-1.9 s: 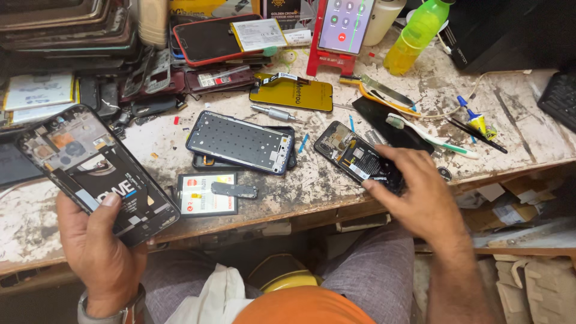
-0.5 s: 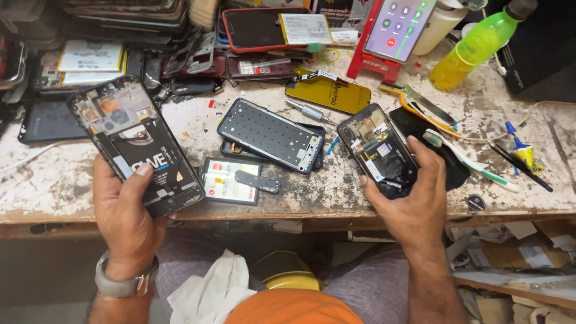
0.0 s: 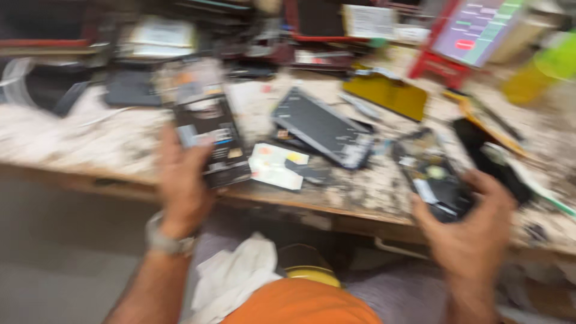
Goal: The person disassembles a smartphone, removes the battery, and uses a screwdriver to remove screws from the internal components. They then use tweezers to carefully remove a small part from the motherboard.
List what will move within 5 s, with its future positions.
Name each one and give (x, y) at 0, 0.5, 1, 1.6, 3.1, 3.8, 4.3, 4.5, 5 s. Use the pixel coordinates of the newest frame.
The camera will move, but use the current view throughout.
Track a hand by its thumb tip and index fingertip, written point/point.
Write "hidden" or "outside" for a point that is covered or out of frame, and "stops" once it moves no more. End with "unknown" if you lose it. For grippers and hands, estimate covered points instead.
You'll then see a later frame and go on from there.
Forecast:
opened phone with OWE-labelled battery: (205, 121) (205, 124) (212, 127) (219, 134) (228, 136) (166, 136) (159, 130) (156, 127) (155, 132)
opened black phone with exposed board and battery: (434, 175) (426, 176) (427, 184) (422, 183) stops
left hand: (207, 140)/(199, 113) (207, 142)/(203, 121) (207, 144)/(205, 116) (214, 150)/(212, 123) (218, 153)/(221, 121) (163, 129)/(181, 149) unknown
right hand: (418, 199)/(475, 178) (409, 191)/(451, 180) (417, 197)/(442, 191) (387, 209)/(402, 203) (341, 190)/(349, 195) (341, 185)/(347, 189) stops

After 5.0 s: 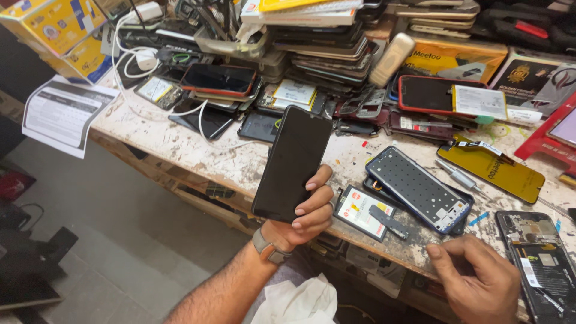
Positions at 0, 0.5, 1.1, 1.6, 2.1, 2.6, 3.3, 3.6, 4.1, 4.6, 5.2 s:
opened phone with OWE-labelled battery: (292, 165) (309, 172) (376, 210) (408, 250) (409, 264) (402, 266) (333, 183) (314, 178) (309, 170) (297, 159) (283, 142)
opened black phone with exposed board and battery: (538, 263) (538, 263) (538, 263) (538, 263) (538, 263) (538, 263) (538, 263) (538, 263) (538, 263) (530, 253) (550, 256)
left hand: (299, 168)/(307, 185) (308, 168)/(320, 186) (366, 227)/(371, 200) (391, 270)/(402, 242) (392, 283)/(400, 249) (395, 271)/(397, 251) (322, 187)/(326, 174) (304, 181)/(306, 167) (301, 174)/(304, 165) (288, 158)/(290, 148) (277, 151)/(281, 136)
right hand: (432, 245)/(440, 250) (432, 244)/(442, 250) (436, 245)/(443, 247) (423, 256)/(434, 233) (437, 261)/(447, 257) (433, 261)/(442, 255) (441, 242)/(448, 241) (433, 243)/(440, 241) (443, 264)/(455, 259) (501, 271)/(557, 245) (526, 278)/outside

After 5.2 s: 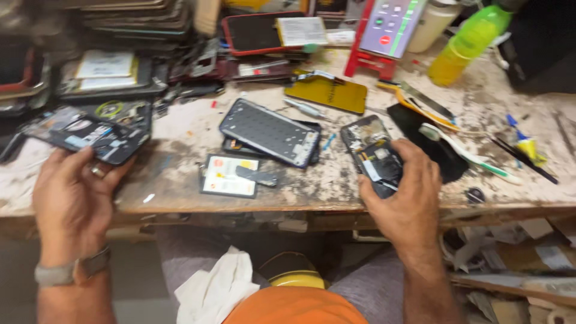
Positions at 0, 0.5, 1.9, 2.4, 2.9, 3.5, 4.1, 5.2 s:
opened phone with OWE-labelled battery: (88, 135) (94, 139) (114, 129) stops
opened black phone with exposed board and battery: (375, 157) (383, 158) (330, 198) (341, 181) (348, 187) stops
left hand: (88, 150)/(86, 128) (83, 153)/(88, 150) (330, 205)/(331, 184) (346, 178)/(345, 149) (354, 185)/(356, 158) (355, 193)/(355, 165) (353, 193)/(357, 166) (350, 192)/(353, 164)
right hand: (367, 181)/(397, 146) (368, 181)/(409, 150) (324, 230)/(363, 186) (385, 179)/(386, 166) (368, 175)/(370, 165) (367, 181)/(371, 172) (367, 180)/(371, 172) (353, 177)/(358, 167)

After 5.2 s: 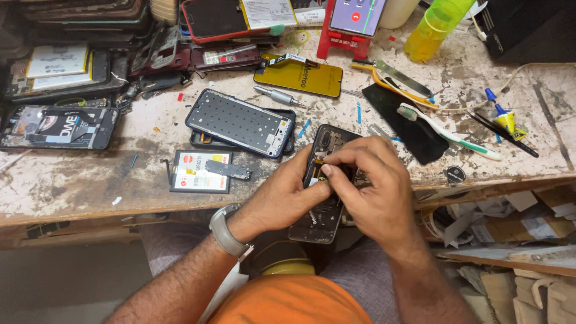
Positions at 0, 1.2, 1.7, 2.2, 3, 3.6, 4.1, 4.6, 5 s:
opened black phone with exposed board and battery: (325, 184) (327, 183) (323, 184) (324, 186) (315, 175) (317, 175) (307, 175) (307, 175) (318, 180)
left hand: (328, 184)/(331, 153) (332, 188)/(332, 151) (330, 187)/(330, 151) (329, 188)/(326, 155) (317, 177)/(317, 138) (313, 165)/(323, 135) (304, 164)/(309, 136) (306, 165)/(313, 142) (317, 174)/(322, 143)
right hand: (329, 168)/(333, 158) (340, 160)/(342, 145) (335, 154)/(333, 129) (338, 144)/(335, 126) (394, 143)/(393, 133) (393, 148)/(385, 145) (378, 147)/(374, 151) (371, 147)/(366, 146) (386, 154)/(380, 150)

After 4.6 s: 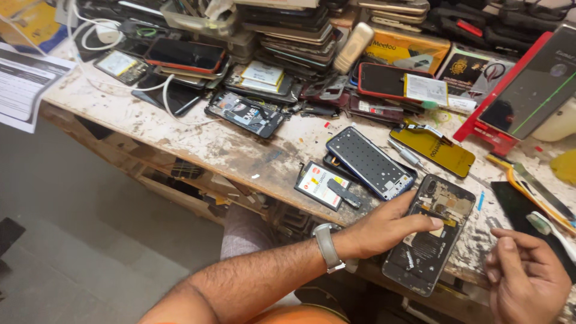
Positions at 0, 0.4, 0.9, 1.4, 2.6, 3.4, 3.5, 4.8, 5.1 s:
opened phone with OWE-labelled battery: (247, 113) (247, 113) (247, 113) (247, 113) (247, 113) (247, 113) (255, 112) (249, 98) (251, 99)
opened black phone with exposed board and battery: (429, 235) (441, 243) (450, 242) (437, 231) (418, 217) (480, 238) (480, 239) (477, 241) (476, 243)
left hand: (435, 225)/(445, 209) (443, 238)/(456, 214) (444, 247)/(462, 209) (425, 191)/(457, 205) (404, 179)/(422, 179) (272, 146)/(277, 116) (263, 141)/(272, 110) (247, 116)/(240, 109) (250, 114)/(244, 107)
right hand: (505, 242)/(498, 239) (522, 257)/(516, 250) (531, 256)/(524, 249) outside outside (461, 260)/(510, 239) (460, 261)/(508, 239) (458, 260)/(503, 238) (458, 260)/(501, 235)

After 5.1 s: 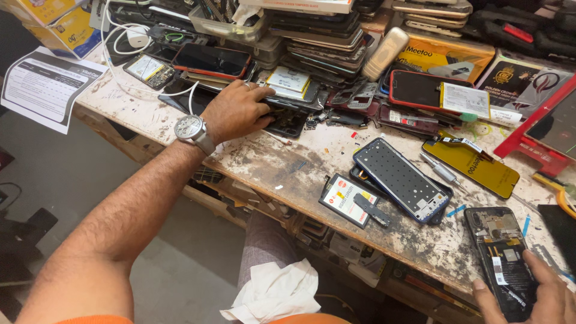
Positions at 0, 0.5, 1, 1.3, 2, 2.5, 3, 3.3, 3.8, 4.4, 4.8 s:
opened phone with OWE-labelled battery: (270, 104) (275, 106) (273, 105) (273, 108) (274, 117) stops
opened black phone with exposed board and battery: (504, 264) (502, 265) (502, 266) (503, 265) (496, 264) (507, 267) (518, 269) stops
small phone motherboard: hidden hidden (283, 119) (276, 122) (320, 146) (362, 169) (444, 241) (443, 242) (444, 237) (446, 245) (441, 252)
tiny red and blue piece: hidden hidden hidden hidden hidden (339, 174) (423, 233) (420, 229) (353, 192) (291, 158) (298, 166)
left hand: (270, 122)/(264, 113) (272, 114)/(274, 107) (267, 112)/(269, 110) (267, 116)/(266, 115) (260, 119)/(261, 116) (332, 165)/(338, 172) (420, 223)/(425, 227) (422, 240)/(417, 231) (363, 205)/(357, 206) (287, 164)/(284, 160) (287, 166)/(274, 165)
right hand: (483, 281)/(532, 257) (483, 285)/(531, 262) (481, 282)/(528, 262) (482, 285)/(526, 268) (480, 285)/(521, 261) (493, 283)/(529, 262) (451, 253)/(466, 223) (444, 253)/(463, 231) (450, 250)/(463, 227) (454, 258)/(468, 235) (450, 268)/(464, 245)

